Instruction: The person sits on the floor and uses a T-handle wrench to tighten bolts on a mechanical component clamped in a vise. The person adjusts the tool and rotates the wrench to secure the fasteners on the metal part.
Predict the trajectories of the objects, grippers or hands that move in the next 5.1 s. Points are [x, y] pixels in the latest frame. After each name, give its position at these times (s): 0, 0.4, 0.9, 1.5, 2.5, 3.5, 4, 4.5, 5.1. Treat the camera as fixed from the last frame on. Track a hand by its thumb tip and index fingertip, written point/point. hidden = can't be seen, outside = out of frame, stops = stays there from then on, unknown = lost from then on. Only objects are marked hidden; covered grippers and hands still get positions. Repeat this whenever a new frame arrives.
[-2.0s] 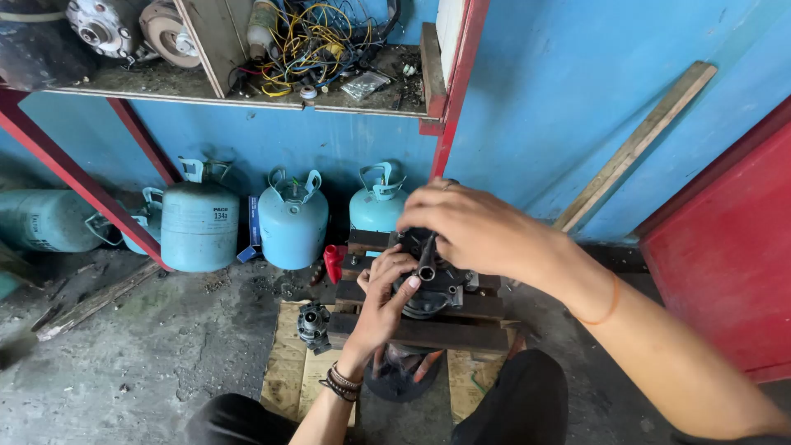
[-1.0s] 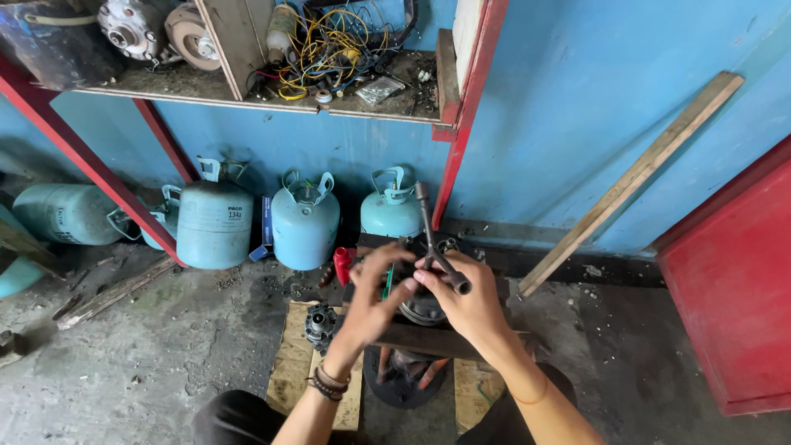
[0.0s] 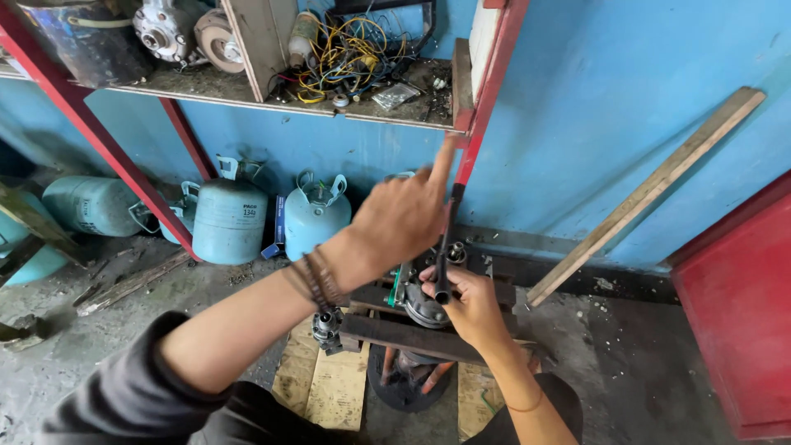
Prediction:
left hand: [436, 207]/[446, 132] [438, 256]/[434, 245] [427, 277]/[416, 276] [447, 262]/[437, 248] [447, 260]/[440, 246] [438, 256]/[429, 241] [442, 248]/[426, 245] [426, 239]/[429, 242] [439, 250]/[439, 237]
right hand: [422, 288]/[423, 282] [424, 289]/[422, 283] [414, 294]/[420, 295] [415, 292]/[414, 290] [417, 291]/[413, 289] [418, 293]/[413, 289] [417, 291]/[419, 298] [423, 290]/[415, 286] [419, 290]/[415, 292]

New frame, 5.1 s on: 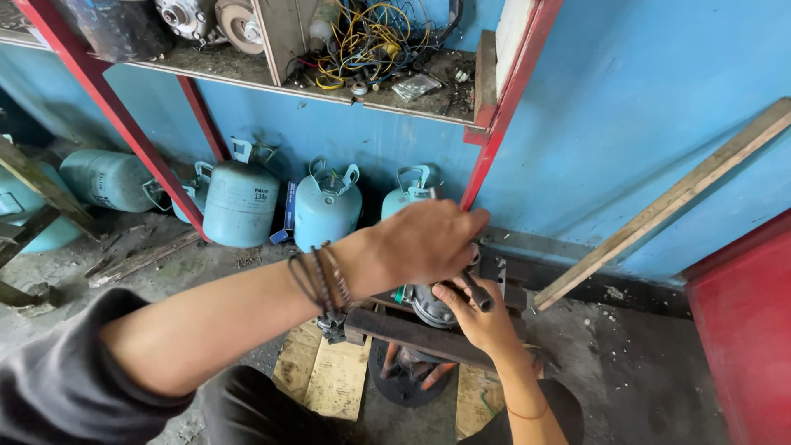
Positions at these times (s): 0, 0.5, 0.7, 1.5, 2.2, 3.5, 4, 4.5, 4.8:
Y-shaped socket wrench: [461, 266] [456, 260] [473, 235] [466, 266] [458, 249] [454, 255] [454, 267] [472, 263] [476, 240]
left hand: [465, 251]/[465, 237] [458, 248]/[436, 249] [465, 250]/[448, 247] [460, 245]/[448, 244] [442, 226]/[473, 198] [452, 271]/[441, 264] [458, 253]/[503, 229] [473, 259]/[454, 250] [450, 255]/[441, 257]

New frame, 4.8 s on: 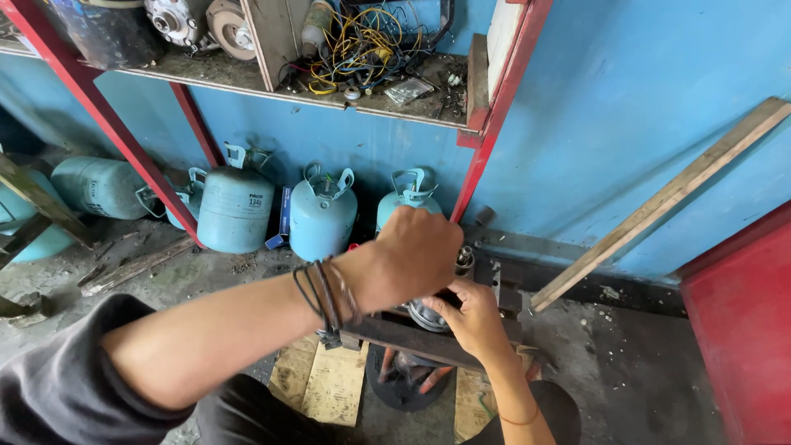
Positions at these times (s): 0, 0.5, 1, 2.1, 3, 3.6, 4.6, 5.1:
Y-shaped socket wrench: [462, 242] [440, 259] [442, 274] [449, 230] [402, 221] [316, 250] [352, 329] [373, 333]
left hand: [437, 258]/[429, 261] [446, 243]/[451, 180] [440, 264]/[442, 240] [431, 249]/[413, 256] [395, 225]/[371, 238] [315, 247]/[326, 283] [371, 329]/[378, 322] [388, 353]/[387, 349]
right hand: [423, 301]/[424, 289] [428, 301]/[424, 286] [425, 304]/[425, 293] [423, 303]/[431, 283] [429, 282]/[428, 271] [417, 303]/[407, 294] [384, 329]/[388, 314] [404, 308]/[393, 308]

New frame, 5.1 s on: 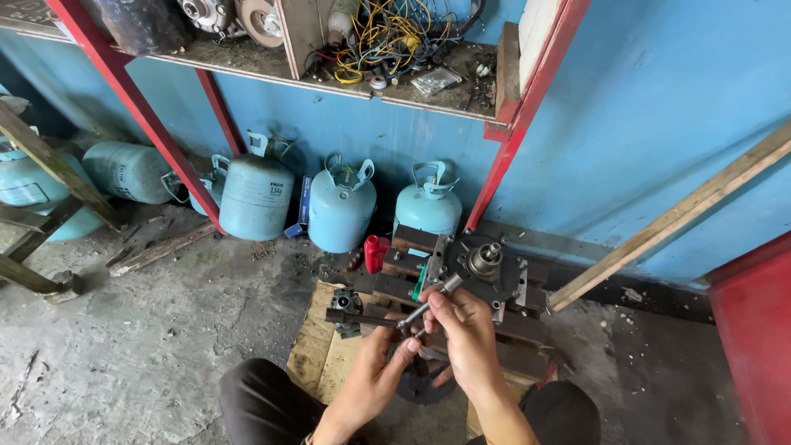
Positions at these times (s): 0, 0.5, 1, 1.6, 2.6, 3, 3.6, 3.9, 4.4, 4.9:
Y-shaped socket wrench: [399, 325] [393, 316] [347, 330] [271, 329] [251, 321] [256, 320] [269, 311] [325, 273] [469, 249] [486, 222]
left hand: [414, 346]/[412, 342] [405, 335]/[408, 336] [358, 345]/[367, 339] [285, 337]/[291, 339] [262, 326]/[274, 322] [266, 327]/[277, 321] [278, 318]/[290, 314] [337, 287]/[349, 280] [462, 266]/[459, 256] [472, 223]/[468, 218]
right hand: [433, 302]/[421, 301] [436, 311]/[428, 304] [389, 322]/[384, 320] [374, 249]/[375, 247] [390, 245]/[392, 254] [391, 249]/[390, 254] [379, 250]/[373, 250] [424, 277]/[418, 259] [503, 270]/[513, 215] [472, 239]/[473, 251]

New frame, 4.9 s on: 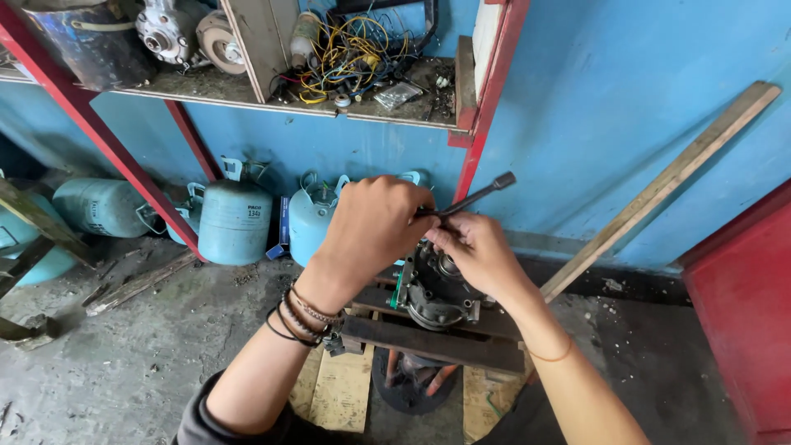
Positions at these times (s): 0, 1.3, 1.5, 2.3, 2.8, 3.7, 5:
Y-shaped socket wrench: [440, 215] [434, 235] [435, 235] [434, 239] [435, 238] [446, 214] [447, 237]
left hand: [424, 217]/[421, 213] [416, 240]/[467, 226] [421, 243]/[456, 219] [435, 232]/[406, 271] [452, 226]/[454, 190] [453, 226]/[418, 232] [432, 226]/[409, 235]
right hand: [430, 233]/[433, 244] [424, 263]/[433, 262] [421, 264]/[429, 263] [415, 261]/[425, 262] [407, 267]/[418, 267] [410, 271]/[421, 272] [414, 269]/[421, 267]

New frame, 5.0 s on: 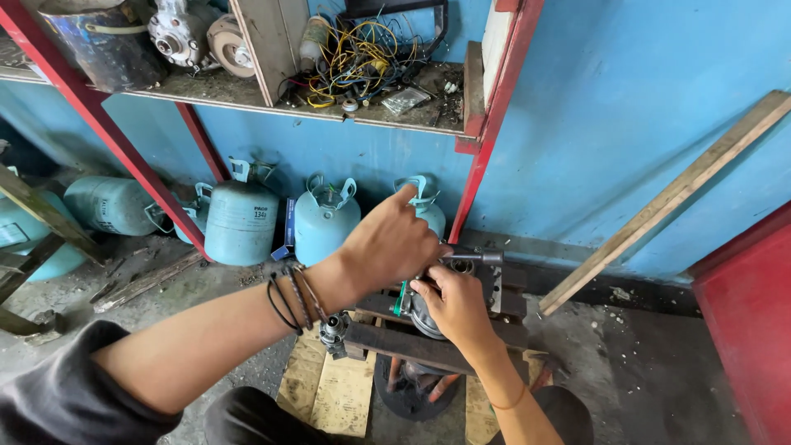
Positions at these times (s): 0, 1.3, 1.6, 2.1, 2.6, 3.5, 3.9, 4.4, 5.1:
Y-shaped socket wrench: [447, 255] [434, 245] [433, 251] [426, 254] [429, 251] [441, 254] [432, 255] [436, 256] [423, 264]
left hand: [432, 244]/[410, 252] [427, 227]/[451, 232] [424, 249]/[412, 237] [442, 243]/[414, 264] [416, 214]/[453, 197] [439, 252]/[408, 247] [445, 238]/[416, 242] [424, 256]/[436, 243] [427, 250]/[415, 242]
right hand: [414, 286]/[421, 285] [416, 274]/[415, 266] [407, 275]/[407, 270] [411, 282]/[413, 275] [412, 279]/[408, 269] [418, 280]/[414, 273] [404, 280]/[412, 276] [412, 281]/[418, 280] [412, 281]/[412, 277]

